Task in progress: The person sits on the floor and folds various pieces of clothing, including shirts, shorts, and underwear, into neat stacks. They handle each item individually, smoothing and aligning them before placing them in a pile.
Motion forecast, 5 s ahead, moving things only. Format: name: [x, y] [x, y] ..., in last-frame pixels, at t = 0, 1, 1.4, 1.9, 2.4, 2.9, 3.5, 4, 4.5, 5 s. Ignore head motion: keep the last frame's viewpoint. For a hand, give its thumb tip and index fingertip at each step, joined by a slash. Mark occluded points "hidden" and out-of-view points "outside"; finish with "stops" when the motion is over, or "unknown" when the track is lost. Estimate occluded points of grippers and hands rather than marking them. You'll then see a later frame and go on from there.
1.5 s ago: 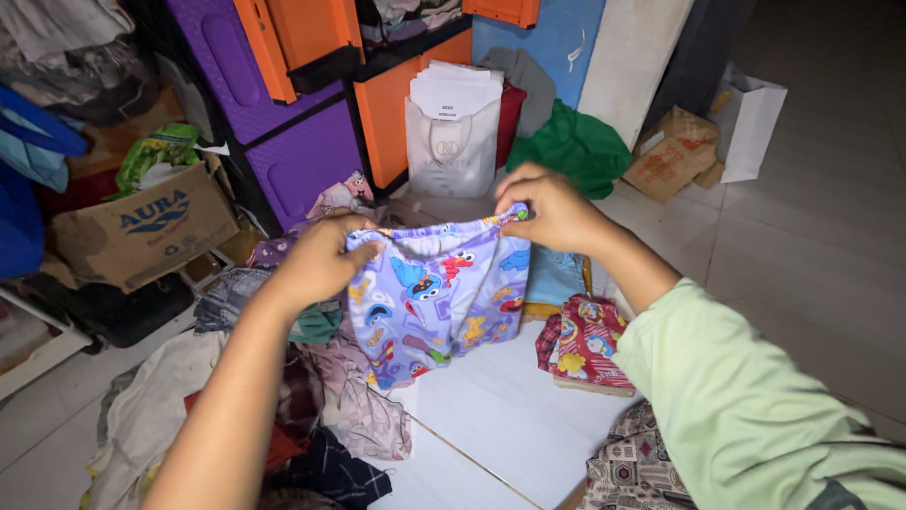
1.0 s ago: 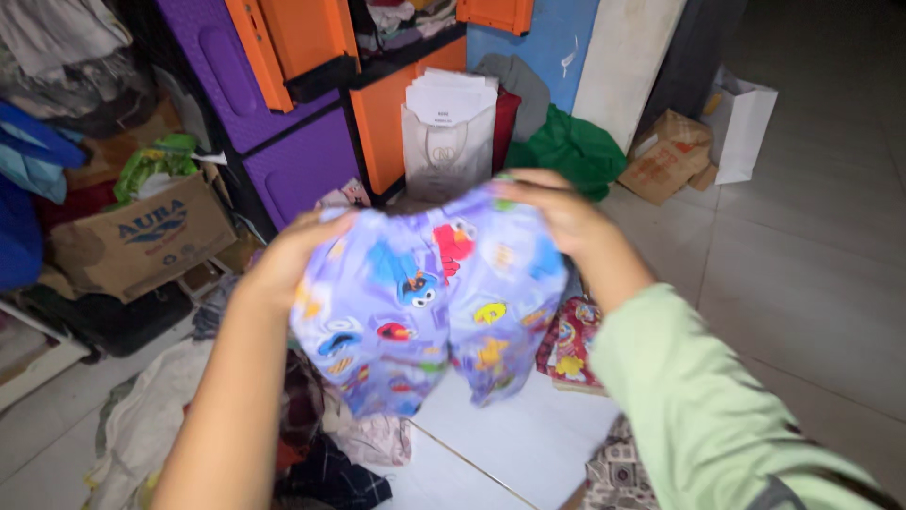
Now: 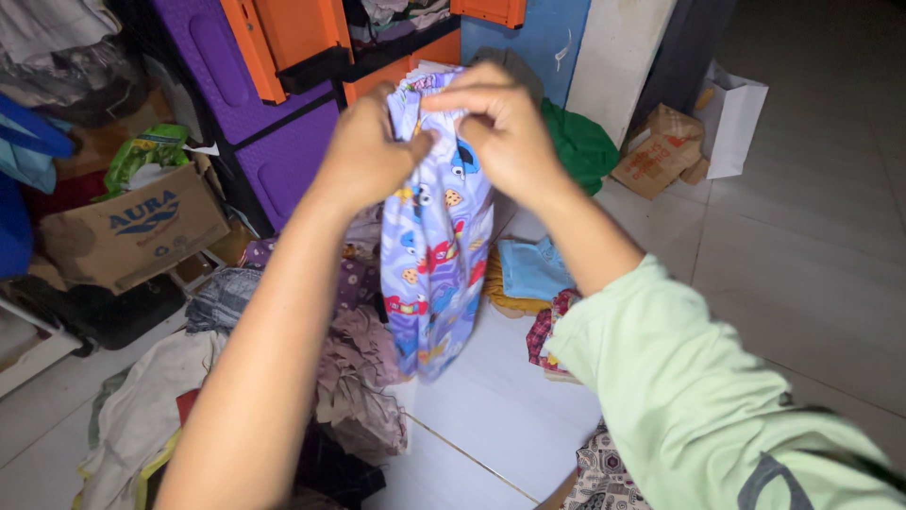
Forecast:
lavender cartoon-print pants: [436, 234] [466, 226] [465, 237] [466, 222] [465, 218] [468, 218] [388, 338] [369, 396] [369, 395] [380, 393]
left hand: [428, 128]/[410, 106] [432, 296]/[408, 280] [419, 303]/[406, 304] [407, 363]/[399, 347] [413, 371]/[388, 363] [414, 380]/[395, 378] [239, 368]/[233, 372] [270, 418]/[262, 414] [250, 411]/[247, 430] [266, 410]/[262, 413]
right hand: [457, 127]/[429, 95] [412, 107]/[430, 83] [434, 132]/[451, 102] [453, 102]/[461, 87] [434, 98]/[445, 80] [431, 93]/[440, 71] [522, 249]/[521, 249] [435, 396]/[428, 363] [414, 432]/[401, 389] [399, 459]/[386, 420]

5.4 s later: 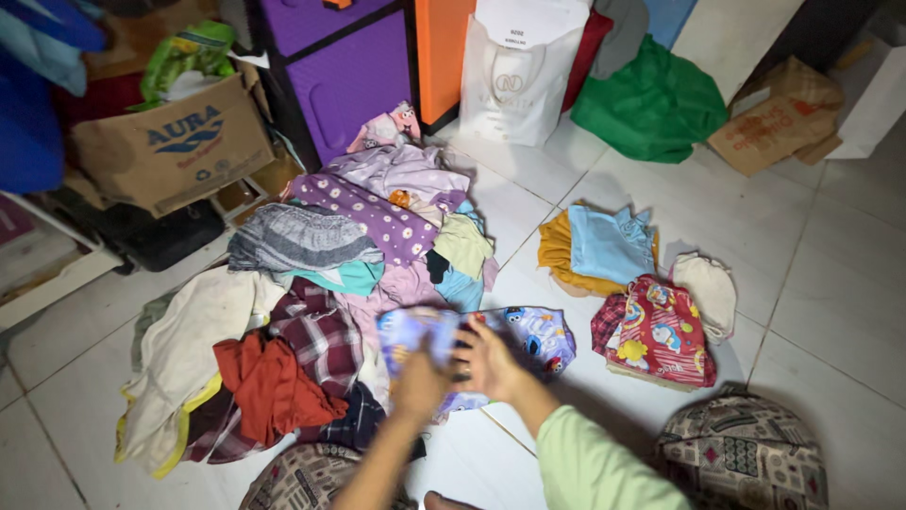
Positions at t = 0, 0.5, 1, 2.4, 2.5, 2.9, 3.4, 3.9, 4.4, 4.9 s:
lavender cartoon-print pants: [474, 354] [478, 355] [484, 347] [500, 357] [505, 351] [518, 346] [524, 332] [623, 340] [678, 296] [680, 299]
left hand: [449, 365]/[430, 335] [448, 388]/[428, 342] [436, 391]/[427, 341] [473, 356]/[471, 337] [492, 352]/[486, 325] [538, 373]/[522, 320] [568, 393]/[531, 323] [587, 341]/[591, 328] [634, 289]/[631, 271] [644, 308]/[651, 271]
right hand: [470, 327]/[452, 338] [487, 362]/[482, 355] [475, 365]/[470, 335] [488, 360]/[481, 352] [515, 356]/[505, 343] [540, 337]/[547, 321] [539, 340]/[541, 340] [652, 328]/[632, 321] [699, 286]/[695, 279] [686, 305]/[710, 276]

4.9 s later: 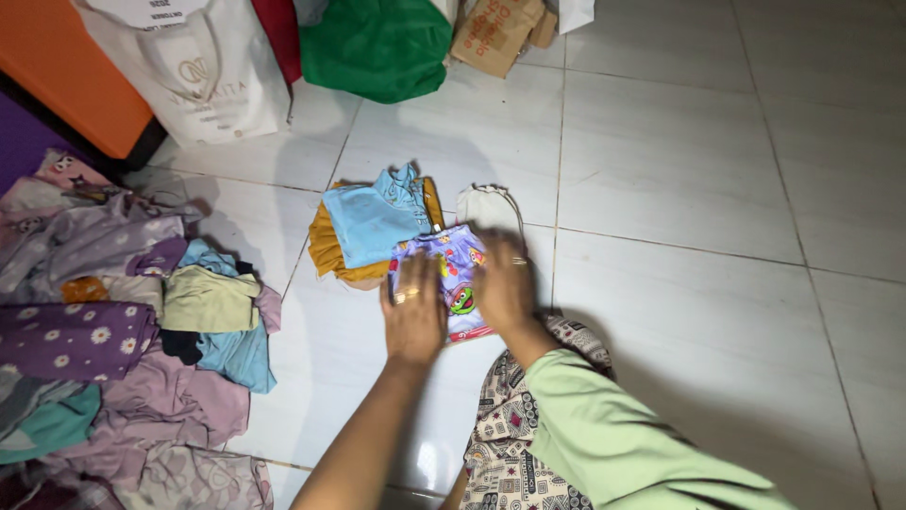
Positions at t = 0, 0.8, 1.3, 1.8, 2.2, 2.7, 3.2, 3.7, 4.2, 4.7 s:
lavender cartoon-print pants: [453, 280] [429, 295] [413, 338] stops
purple floral shorts: [71, 340] [71, 340] [71, 340] [26, 343] [133, 420] [276, 420] [296, 437] [285, 450] [290, 445] [244, 406]
left hand: [436, 297]/[424, 257] [390, 338]/[369, 295] [131, 475]/[89, 449] [66, 466]/[65, 444] [85, 423]/[123, 395] [238, 429]/[219, 380] [257, 419]/[225, 364] [224, 464]/[202, 463] [192, 500]/[182, 480] [107, 485]/[73, 465]
right hand: [477, 271]/[486, 233] [451, 306]/[448, 262] [195, 371]/[172, 354] [90, 416]/[91, 385] [200, 496]/[197, 502] [259, 394]/[244, 366] [250, 419]/[238, 385] [253, 391]/[218, 355] [327, 380]/[292, 381] [282, 343]/[281, 335]

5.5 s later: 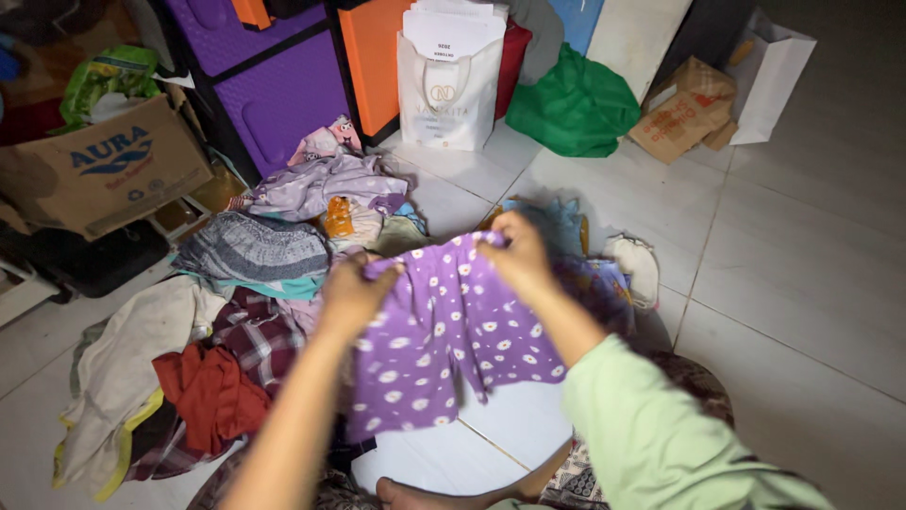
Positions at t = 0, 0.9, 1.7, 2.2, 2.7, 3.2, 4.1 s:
purple floral shorts: [450, 326] [444, 317] [446, 281] [453, 383] [452, 370] [468, 367] [590, 286]
left hand: [400, 267]/[385, 266] [450, 290]/[448, 280] [420, 326]/[428, 308] [441, 420]/[435, 416] [427, 370]/[391, 356] [451, 380]/[442, 372] [515, 311]/[520, 309]
right hand: [476, 242]/[487, 233] [475, 290]/[464, 246] [497, 305]/[489, 278] [496, 407]/[490, 404] [479, 355]/[498, 340] [489, 366]/[486, 363] [552, 318]/[554, 280]

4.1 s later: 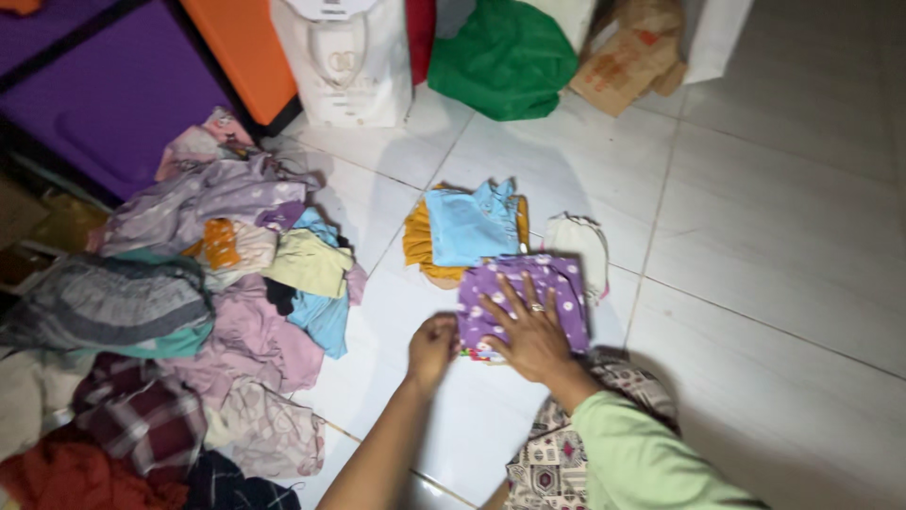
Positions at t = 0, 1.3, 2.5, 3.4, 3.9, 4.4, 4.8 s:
purple floral shorts: [521, 302] [504, 333] stops
red shorts: hidden [183, 458] [320, 422] [330, 439] [335, 377] [383, 424] [403, 424]
left hand: [451, 325]/[457, 321] [184, 449]/[195, 442] [291, 410]/[274, 412] [324, 434]/[279, 367] [337, 402]/[316, 360] [376, 489]/[389, 460] [374, 431]/[367, 444]
right hand: [485, 338]/[484, 292] [227, 476]/[242, 403] [347, 389]/[352, 359] [357, 408]/[336, 361] [406, 348]/[391, 338] [443, 447]/[429, 441] [437, 401]/[440, 404]

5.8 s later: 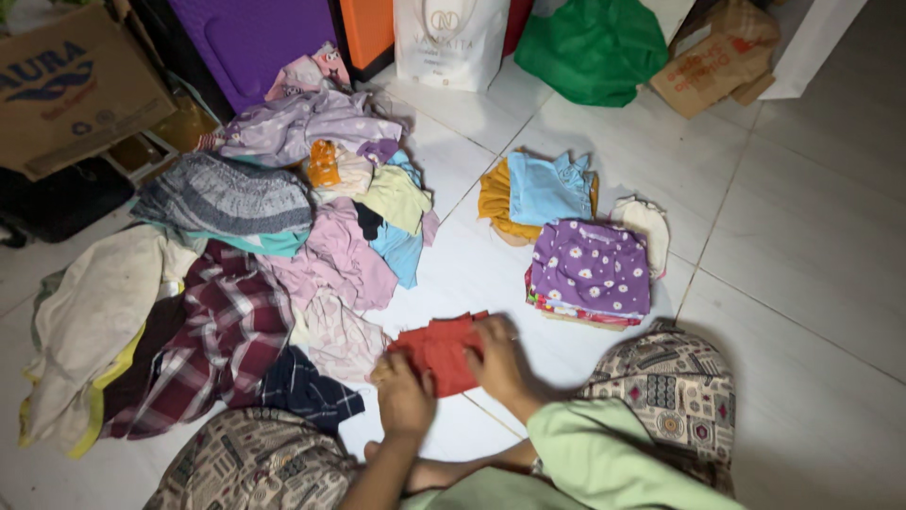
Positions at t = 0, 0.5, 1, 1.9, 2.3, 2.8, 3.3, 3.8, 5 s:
red shorts: [444, 354] [460, 351] [590, 256] stops
cream shorts with orange waistband: [337, 169] [337, 169] [337, 169] [337, 169] [337, 169] [318, 158] [382, 219] [414, 306] [428, 298]
left hand: [432, 371]/[402, 345] [445, 363]/[441, 348] [555, 243]/[553, 240] [451, 237]/[454, 242] [366, 191]/[357, 175] [332, 189]/[306, 179] [370, 212]/[373, 204] [403, 229]/[394, 216] [379, 269]/[367, 248]
right hand: [466, 352]/[473, 325] [480, 352]/[472, 339] [619, 243]/[616, 240] [557, 263]/[567, 231] [423, 230]/[420, 212] [347, 184]/[341, 150] [396, 227]/[385, 222] [449, 246]/[457, 223] [513, 254]/[489, 254]

